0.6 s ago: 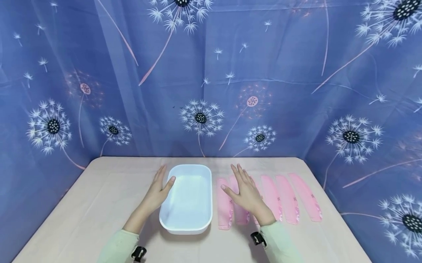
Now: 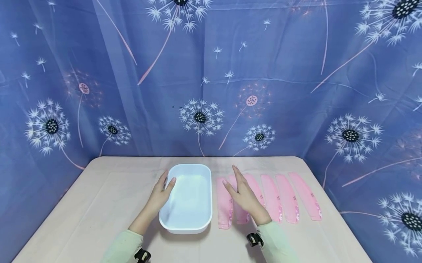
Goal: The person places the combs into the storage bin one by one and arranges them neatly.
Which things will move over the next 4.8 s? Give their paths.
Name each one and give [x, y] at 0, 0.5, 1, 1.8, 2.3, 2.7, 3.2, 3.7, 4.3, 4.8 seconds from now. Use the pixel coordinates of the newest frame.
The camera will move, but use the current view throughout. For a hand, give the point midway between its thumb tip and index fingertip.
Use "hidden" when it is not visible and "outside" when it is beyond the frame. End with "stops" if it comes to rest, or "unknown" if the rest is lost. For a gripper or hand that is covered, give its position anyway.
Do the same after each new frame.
left hand: [173, 174] [170, 177] [168, 183] stops
right hand: [232, 173] [229, 174] [230, 174] [229, 187] [226, 193] [226, 198] [226, 197] [226, 198] [229, 194] [233, 189]

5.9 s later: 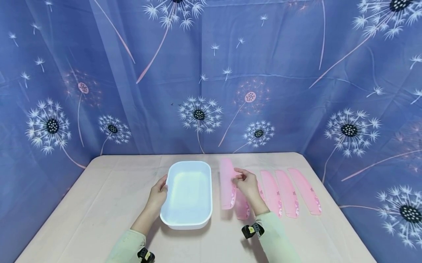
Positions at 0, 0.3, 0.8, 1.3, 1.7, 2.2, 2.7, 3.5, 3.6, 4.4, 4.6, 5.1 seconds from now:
pink plastic comb: [228, 183] [224, 180] [213, 175] [200, 177] [188, 183] [179, 189] [178, 194] [179, 197] stops
right hand: [236, 175] [232, 172] [221, 167] [208, 170] [197, 175] [188, 181] [187, 186] [187, 190] [187, 191] [184, 176] [188, 173] [205, 165]

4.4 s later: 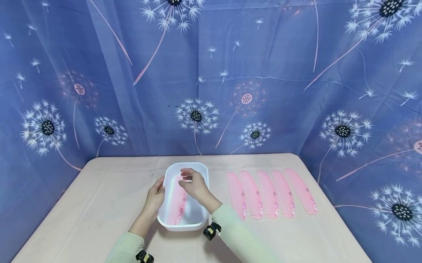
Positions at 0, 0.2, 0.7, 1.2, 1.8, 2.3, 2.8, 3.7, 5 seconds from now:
right hand: [182, 177] [185, 174] [203, 166] [223, 167] [240, 176] [243, 184] [239, 187] [238, 189] [240, 183]

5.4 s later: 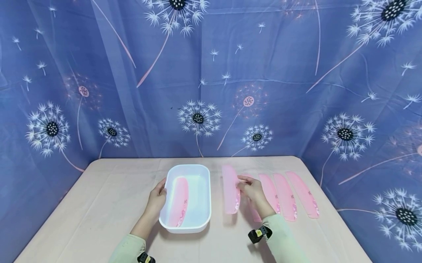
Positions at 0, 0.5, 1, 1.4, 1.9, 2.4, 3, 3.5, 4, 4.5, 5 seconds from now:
pink plastic comb: [231, 189] [223, 186] [211, 187] [202, 187] [194, 188] [186, 192] [180, 198] [179, 201] stops
right hand: [239, 182] [232, 179] [219, 179] [211, 178] [202, 179] [195, 183] [189, 188] [187, 191] [187, 192] [188, 183] [204, 173]

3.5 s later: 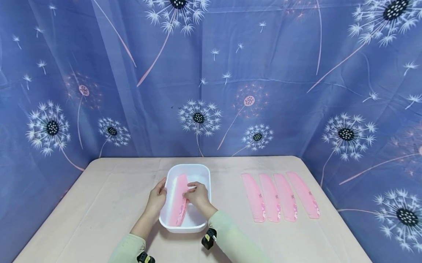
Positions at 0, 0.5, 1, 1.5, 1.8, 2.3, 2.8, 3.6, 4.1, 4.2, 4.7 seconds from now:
right hand: [187, 191] [187, 191] [189, 183] [204, 173] [216, 168] [237, 167] [251, 173] [259, 185] [257, 188] [257, 189] [256, 192]

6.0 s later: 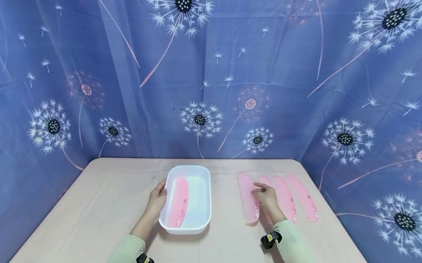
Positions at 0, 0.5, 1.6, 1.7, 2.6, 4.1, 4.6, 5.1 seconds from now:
pink plastic comb: [249, 198] [242, 193] [229, 189] [227, 188] [198, 186] [179, 201] stops
right hand: [256, 189] [251, 185] [236, 180] [234, 178] [206, 178] [188, 192] [187, 195] [194, 183]

